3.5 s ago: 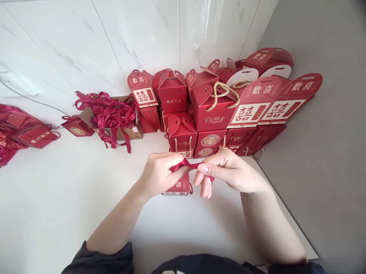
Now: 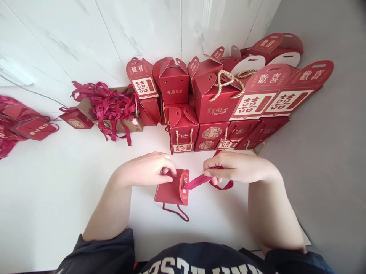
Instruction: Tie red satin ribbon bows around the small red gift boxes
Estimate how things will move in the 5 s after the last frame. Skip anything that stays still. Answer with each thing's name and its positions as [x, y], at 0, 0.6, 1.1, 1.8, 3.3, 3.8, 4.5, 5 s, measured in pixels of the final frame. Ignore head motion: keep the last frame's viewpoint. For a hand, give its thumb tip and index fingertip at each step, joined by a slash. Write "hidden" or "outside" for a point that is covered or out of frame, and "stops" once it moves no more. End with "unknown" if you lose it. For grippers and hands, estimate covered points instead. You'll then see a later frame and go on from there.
red satin ribbon: [201, 180] [201, 173] [200, 180] [184, 187] [183, 191] [188, 184] [189, 175] [174, 173]
small red gift box with red cord handle: [172, 187] [172, 187] [172, 187] [171, 187] [171, 189] [171, 188] [176, 180] [177, 180]
left hand: [173, 178]/[175, 180] [175, 181]/[178, 178] [181, 185]/[182, 186] [166, 179]/[167, 167] [156, 171]/[152, 178] [147, 166]/[148, 152] [173, 176]/[164, 180] [167, 168]/[157, 173]
right hand: [207, 172]/[218, 184] [204, 169]/[212, 181] [203, 174]/[206, 188] [180, 171]/[175, 175] [167, 173]/[163, 179] [203, 178]/[199, 176] [203, 175]/[200, 173] [195, 176]/[195, 173]

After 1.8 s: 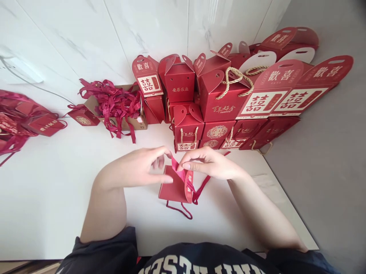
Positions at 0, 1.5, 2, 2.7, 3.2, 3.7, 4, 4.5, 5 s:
red satin ribbon: [189, 185] [187, 189] [192, 182] [193, 174] [178, 170] [183, 167] [186, 166] [200, 156] [206, 138]
small red gift box with red cord handle: [175, 185] [175, 187] [175, 185] [180, 178] [181, 178] [183, 175] [190, 170] [197, 178] [197, 178]
left hand: [171, 176]/[171, 164] [160, 168]/[156, 175] [152, 163]/[152, 150] [177, 174]/[168, 178] [172, 165]/[161, 170] [163, 154]/[150, 162] [165, 168]/[171, 177] [187, 161]/[187, 141] [217, 118]/[213, 115]
right hand: [185, 169]/[179, 173] [172, 171]/[167, 177] [207, 176]/[203, 175] [207, 173]/[204, 172] [199, 174]/[200, 171] [214, 156]/[208, 162] [226, 141]/[214, 140] [210, 135]/[203, 123] [224, 109]/[221, 108]

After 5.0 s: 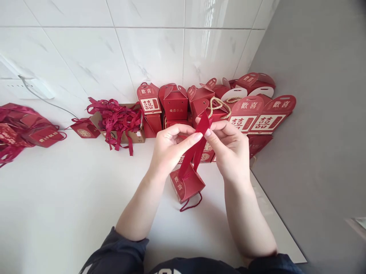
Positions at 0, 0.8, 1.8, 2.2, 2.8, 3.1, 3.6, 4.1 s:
red satin ribbon: [194, 151] [198, 153] [201, 159] [202, 157] [201, 158] [177, 159] [179, 182] [190, 181]
left hand: [202, 136]/[199, 134] [206, 138]/[199, 140] [197, 194]/[203, 169] [194, 191]/[200, 169] [195, 184]/[198, 183] [194, 184]/[197, 182] [193, 182]/[192, 186] [194, 184]/[197, 185]
right hand: [206, 130]/[205, 129] [207, 135]/[206, 134] [212, 144]/[214, 146] [215, 141]/[218, 143] [211, 151]/[213, 152] [200, 158]/[193, 149] [197, 182]/[189, 177] [209, 163]/[210, 157]

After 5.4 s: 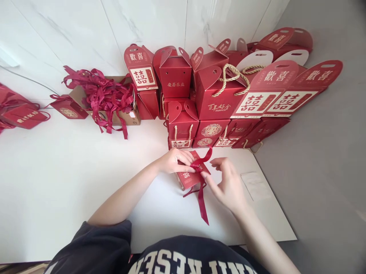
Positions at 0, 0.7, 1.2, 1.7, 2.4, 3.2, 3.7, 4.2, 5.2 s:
red satin ribbon: [199, 166] [199, 167] [198, 163] [187, 171] [190, 163] [184, 175] [186, 171] [194, 174] [190, 175]
small red gift box with red cord handle: [192, 171] [191, 172] [190, 172] [189, 174] [188, 176] [187, 177] [186, 174] [190, 175] [192, 171]
right hand: [205, 171]/[209, 164] [202, 171]/[203, 169] [197, 169]/[205, 181] [165, 187]/[164, 195] [188, 165]/[187, 166] [193, 179]/[199, 183] [196, 184]/[194, 191] [196, 163]/[191, 164] [200, 168]/[195, 164]

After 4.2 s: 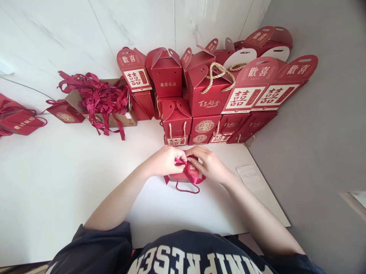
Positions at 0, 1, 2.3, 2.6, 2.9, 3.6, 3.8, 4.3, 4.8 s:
red satin ribbon: [189, 169] [185, 170] [189, 160] [193, 158] [191, 161] [189, 163] [187, 162] [187, 164] [186, 165]
left hand: [182, 165]/[186, 165] [184, 163]/[185, 164] [185, 163]/[187, 163] [185, 164]/[187, 164] [185, 164]/[187, 164] [185, 165]/[187, 165] [185, 165]/[187, 163] [181, 162]/[178, 169] [176, 163]/[170, 174]
right hand: [190, 159]/[185, 159] [194, 163]/[190, 160] [202, 154]/[196, 146] [215, 156]/[207, 147] [195, 146]/[194, 159] [191, 157]/[192, 164] [190, 161]/[193, 166] [191, 161]/[193, 166] [196, 161]/[204, 168]

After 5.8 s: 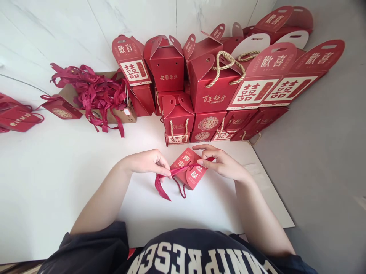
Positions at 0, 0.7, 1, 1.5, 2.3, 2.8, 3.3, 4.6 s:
left hand: [171, 176]/[170, 181] [172, 161]/[172, 168] [173, 166]/[168, 172] [175, 167]/[169, 171] [181, 170]/[179, 173] [182, 167]/[181, 169] [184, 171]/[187, 164] [182, 165]/[176, 163]
right hand: [199, 161]/[208, 169] [206, 167]/[215, 173] [201, 162]/[207, 175] [197, 161]/[206, 168] [197, 165]/[208, 169] [201, 167]/[204, 174] [191, 169]/[185, 166] [186, 167]/[185, 164]

